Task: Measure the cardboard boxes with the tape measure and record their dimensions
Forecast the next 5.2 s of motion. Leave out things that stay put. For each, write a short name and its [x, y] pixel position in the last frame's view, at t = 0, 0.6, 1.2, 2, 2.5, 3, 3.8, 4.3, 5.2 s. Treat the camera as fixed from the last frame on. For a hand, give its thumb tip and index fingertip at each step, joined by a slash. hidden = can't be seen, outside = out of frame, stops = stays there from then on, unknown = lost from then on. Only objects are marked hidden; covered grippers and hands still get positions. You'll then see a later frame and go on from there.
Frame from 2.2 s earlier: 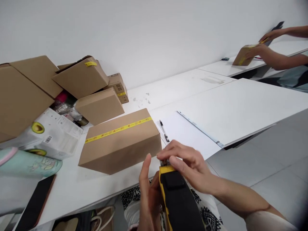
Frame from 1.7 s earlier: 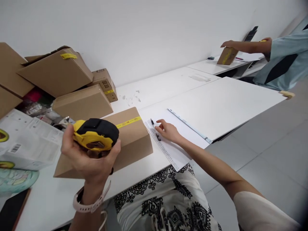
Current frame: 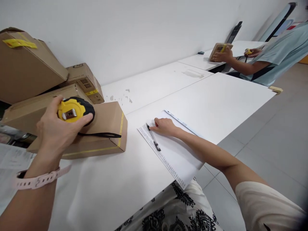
black and clear pen: [154, 137] [156, 132] [163, 116] [164, 120] [168, 123] [165, 129] [167, 127] stops
right hand: [150, 126]/[156, 126] [150, 129]/[155, 129] [157, 116]/[152, 115] [151, 119]/[153, 124] [148, 127]/[154, 127] [150, 135]/[155, 134] [154, 136]/[159, 136] stops

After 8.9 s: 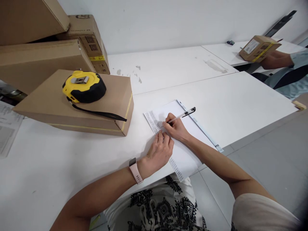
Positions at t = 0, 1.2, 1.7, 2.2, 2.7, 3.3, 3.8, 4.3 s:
yellow and black tape measure: [84, 87] [84, 87] [86, 83] [43, 89] [54, 119] [66, 126] [34, 123] [7, 115]
black and clear pen: [180, 116] [169, 122] stops
left hand: [170, 146]/[168, 136] [137, 108]/[129, 92] [99, 89]/[73, 73] [57, 90]/[18, 75] [62, 120]/[28, 100] [28, 144]/[47, 82] unknown
right hand: [163, 124]/[167, 124] [174, 112]/[168, 107] [173, 112]/[168, 110] [173, 111]/[167, 110] [170, 108]/[165, 105] [96, 99]/[92, 100] [104, 85]/[117, 84] [140, 85]/[148, 88]

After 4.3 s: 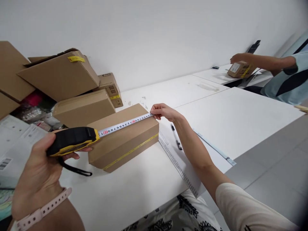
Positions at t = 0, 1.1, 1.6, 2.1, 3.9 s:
yellow and black tape measure: [74, 141] [36, 155] [26, 160] [28, 159] [96, 185]
left hand: [59, 133]/[69, 134] [17, 150]/[33, 148] [9, 154]/[31, 152] [10, 153]/[30, 150] [84, 182]/[94, 150]
right hand: [149, 113]/[155, 114] [133, 121]/[128, 121] [132, 122]/[127, 122] [132, 122]/[128, 122] [183, 77]/[179, 78]

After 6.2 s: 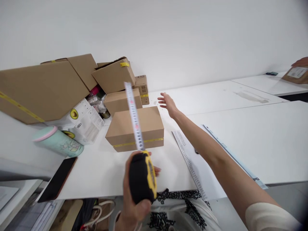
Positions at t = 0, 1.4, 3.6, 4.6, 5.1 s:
yellow and black tape measure: [142, 178] hidden [141, 172] [131, 124] hidden
black and clear pen: [196, 151] [196, 151] [196, 151] [198, 139] [206, 131]
right hand: [162, 96]/[159, 98] [171, 111]/[170, 106] [188, 109]/[181, 107] [198, 135]/[193, 132] [198, 125]/[198, 129]

